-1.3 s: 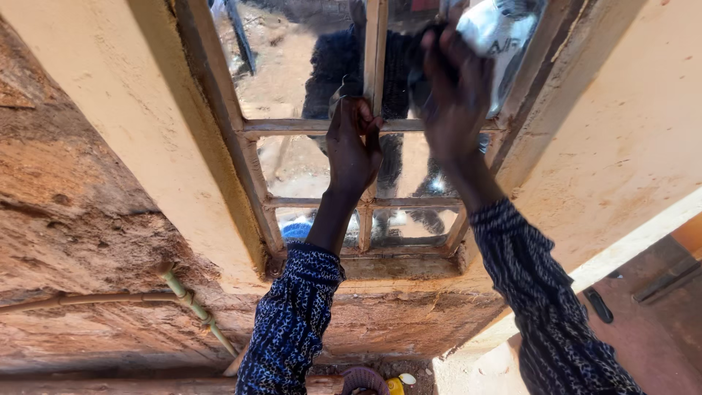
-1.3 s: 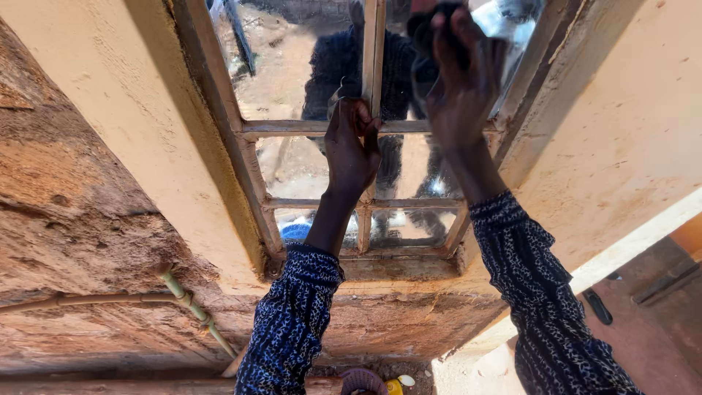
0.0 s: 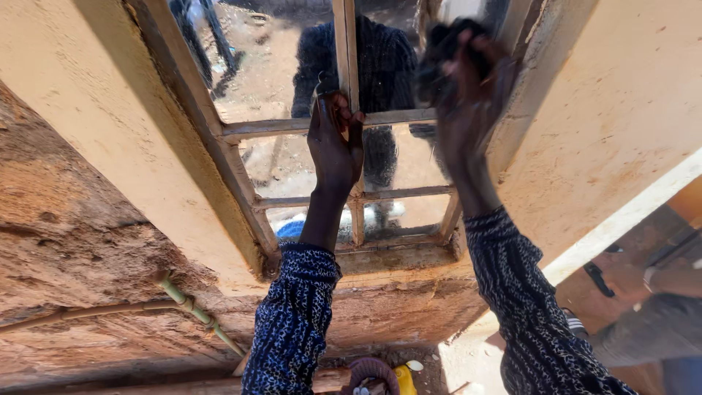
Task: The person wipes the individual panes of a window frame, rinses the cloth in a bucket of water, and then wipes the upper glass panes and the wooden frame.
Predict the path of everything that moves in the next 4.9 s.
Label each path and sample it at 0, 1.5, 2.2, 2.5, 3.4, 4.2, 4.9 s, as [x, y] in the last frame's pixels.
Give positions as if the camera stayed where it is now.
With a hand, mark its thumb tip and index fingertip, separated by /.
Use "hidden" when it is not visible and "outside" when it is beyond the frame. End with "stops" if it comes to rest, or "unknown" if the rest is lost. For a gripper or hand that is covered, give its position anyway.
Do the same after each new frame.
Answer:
black cleaning cloth: [454, 46] [396, 53] [453, 89] [390, 89] [216, 99] [227, 116] [270, 91]
left hand: [358, 108]/[347, 101] [359, 112]/[350, 104] [354, 115]/[347, 102] [352, 115]/[344, 104] [224, 163]/[214, 145] [215, 182]/[207, 160] [224, 178]/[220, 159]
right hand: [445, 63]/[456, 41] [389, 80]/[379, 54] [443, 110]/[444, 98] [381, 112]/[382, 96] [240, 132]/[197, 116] [253, 153]/[209, 131] [280, 74]/[285, 67]

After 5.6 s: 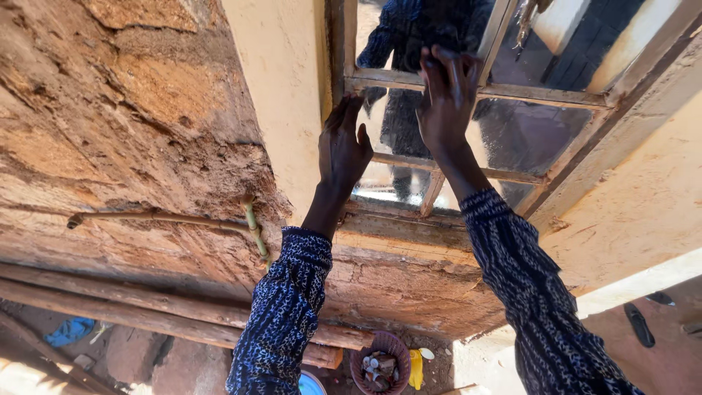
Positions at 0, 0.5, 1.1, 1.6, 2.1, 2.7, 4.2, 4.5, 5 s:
black cleaning cloth: [441, 53] [369, 112] [370, 128] [389, 137] [419, 145] [436, 135] [364, 168] [384, 184] [382, 175]
left hand: [359, 126]/[358, 97] [357, 187]/[349, 140] [355, 194]/[346, 154] [364, 196]/[350, 154] [397, 196]/[382, 152] [404, 203]/[387, 163] [347, 203]/[354, 203] [359, 203]/[364, 212] [367, 217]/[375, 213]
right hand: [427, 71]/[422, 52] [372, 135]/[356, 113] [381, 165]/[359, 144] [394, 167]/[373, 147] [418, 168]/[405, 150] [431, 150]/[431, 140] [368, 191]/[352, 179] [384, 208]/[370, 197] [388, 198]/[373, 182]

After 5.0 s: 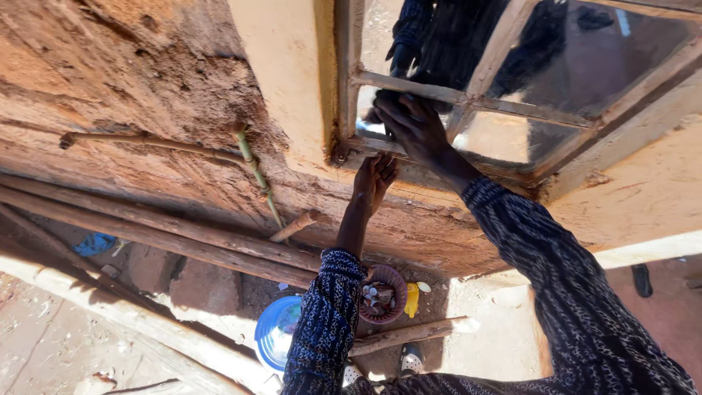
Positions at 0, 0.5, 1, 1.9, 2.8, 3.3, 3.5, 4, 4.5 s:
black cleaning cloth: [393, 105] [444, 105] [406, 129] [472, 136] [539, 132] [563, 120] [549, 118] [557, 112] [588, 124]
left hand: [374, 156]/[384, 152] [393, 145]/[406, 141] [380, 150]/[394, 143] [453, 153]/[443, 138] [566, 50]/[560, 29] [550, 44]/[548, 29] [545, 50]/[546, 33] [557, 39]/[552, 28] [559, 40]/[551, 30]
right hand: [399, 134]/[382, 115] [445, 125]/[427, 106] [414, 153]/[396, 137] [467, 157]/[457, 136] [538, 133]/[556, 136] [558, 120]/[578, 121] [556, 118]/[578, 120] [546, 119]/[568, 116] [581, 124]/[599, 122]

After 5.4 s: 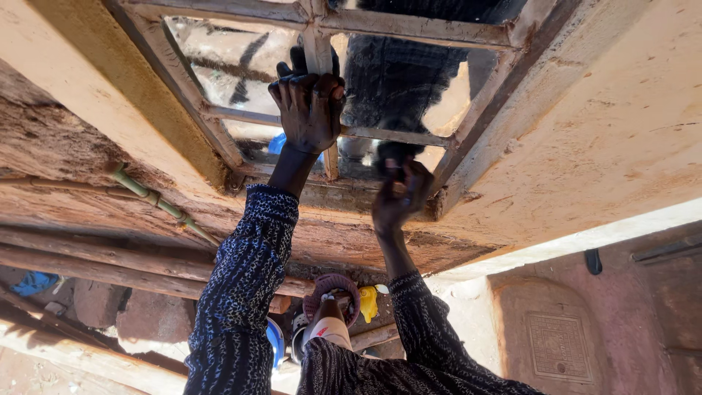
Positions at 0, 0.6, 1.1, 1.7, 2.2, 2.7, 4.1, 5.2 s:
black cleaning cloth: [397, 160] [412, 151] [409, 155] [343, 149] [343, 141] [339, 147] [399, 149] [409, 89]
left hand: [339, 92]/[332, 77] [332, 79]/[323, 75] [341, 170]/[336, 158] [308, 142]/[315, 160] [312, 148]/[310, 168] [315, 153]/[323, 175] [334, 170]/[349, 174] [317, 140]/[335, 142]
right hand: [389, 161]/[395, 158] [413, 150]/[424, 151] [411, 160]/[423, 157] [342, 156]/[339, 148] [340, 151]/[347, 137] [334, 154]/[341, 141] [406, 145]/[418, 147] [403, 110]/[427, 101]

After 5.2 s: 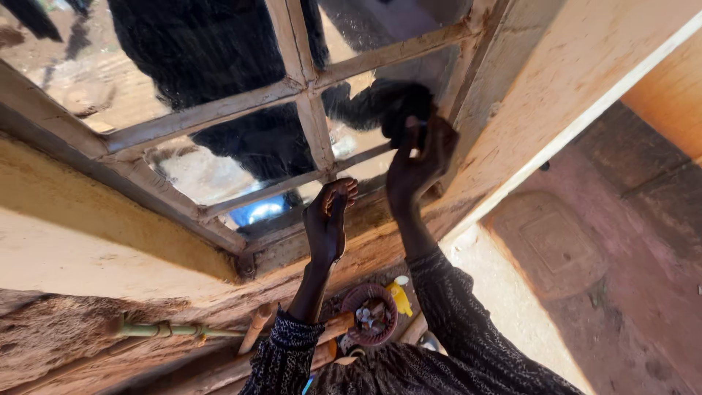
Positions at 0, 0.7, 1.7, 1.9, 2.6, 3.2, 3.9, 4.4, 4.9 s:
black cleaning cloth: [408, 112] [403, 113] outside outside outside [383, 26] outside outside [403, 7]
left hand: [340, 191]/[350, 184] [352, 167]/[344, 156] [359, 73]/[332, 62] [350, 77]/[323, 76] [350, 90]/[326, 78] [343, 89]/[322, 79] [344, 87]/[333, 79] [346, 84]/[332, 75] [349, 72]/[335, 65]
right hand: [411, 131]/[429, 116] [393, 124]/[403, 100] [386, 34]/outside outside outside [349, 79]/[355, 17] outside outside [384, 23]/[383, 8]

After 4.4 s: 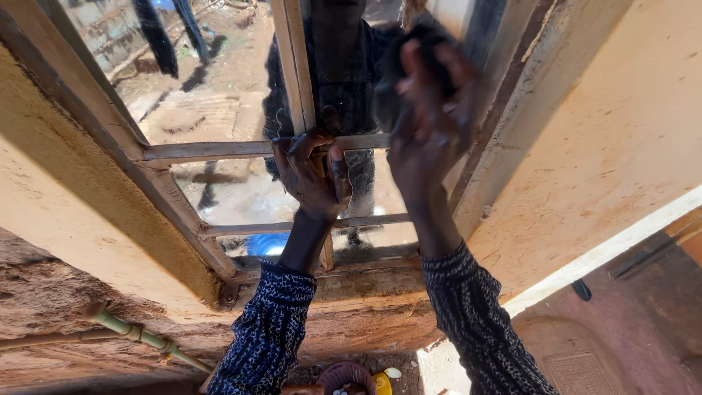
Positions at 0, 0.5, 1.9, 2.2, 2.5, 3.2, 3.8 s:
black cleaning cloth: [426, 61] [382, 90] [353, 169] [336, 174] [337, 171] [411, 157] [347, 199]
left hand: [333, 142]/[323, 133] [333, 132]/[321, 124] [314, 228]/[352, 228] [312, 231]/[349, 231] [314, 233]/[350, 233] [322, 230]/[363, 226] [318, 231]/[354, 228]
right hand: [413, 87]/[412, 57] [367, 100]/[361, 88] [358, 182]/[344, 168] [336, 184]/[326, 173] [325, 188]/[329, 170] [394, 164]/[405, 148] [348, 215]/[340, 201]

